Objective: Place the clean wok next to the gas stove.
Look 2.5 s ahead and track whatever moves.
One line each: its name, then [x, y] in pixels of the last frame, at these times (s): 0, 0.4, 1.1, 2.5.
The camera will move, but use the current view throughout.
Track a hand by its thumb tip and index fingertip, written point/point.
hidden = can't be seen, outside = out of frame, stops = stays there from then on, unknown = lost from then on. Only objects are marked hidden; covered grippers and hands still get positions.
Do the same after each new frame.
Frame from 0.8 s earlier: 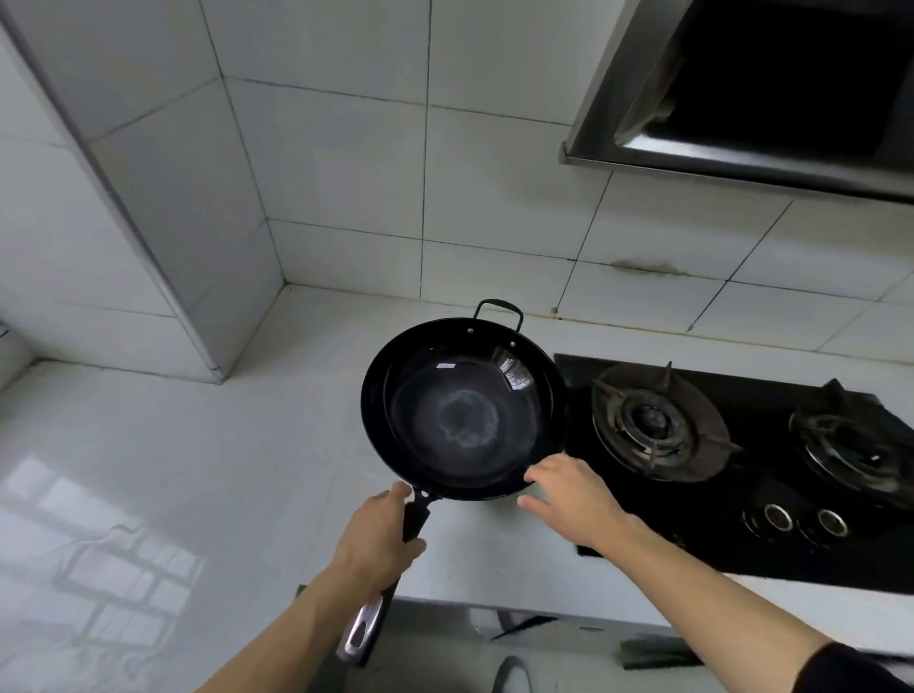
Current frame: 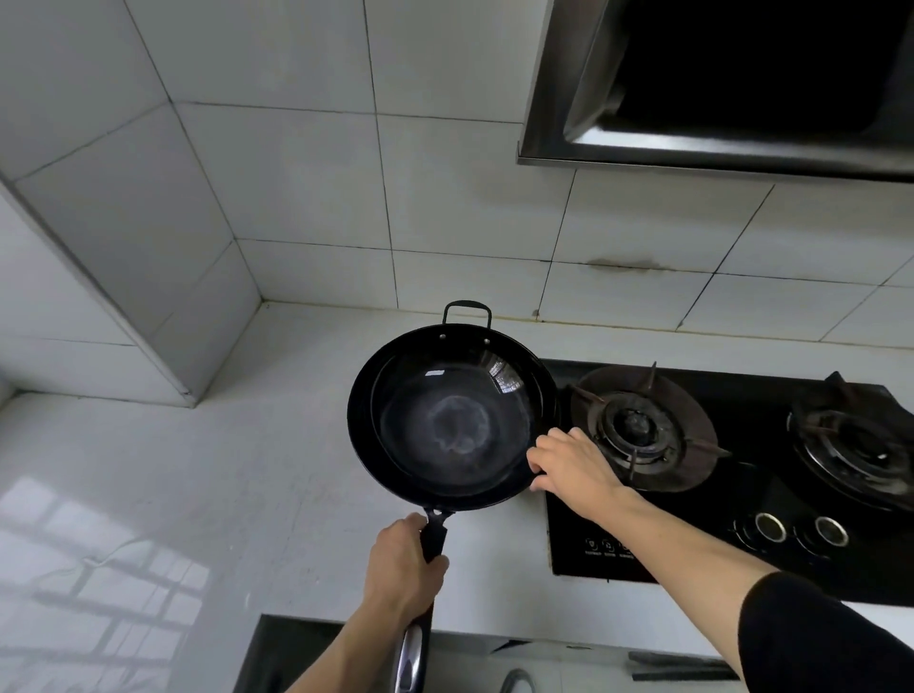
left hand: [437, 553]/[431, 533] [464, 550]/[448, 521] [464, 556]/[444, 548] [466, 555]/[445, 551]
right hand: [541, 512]/[548, 485] [541, 479]/[550, 461] [530, 489]/[553, 450] [527, 481]/[561, 455]

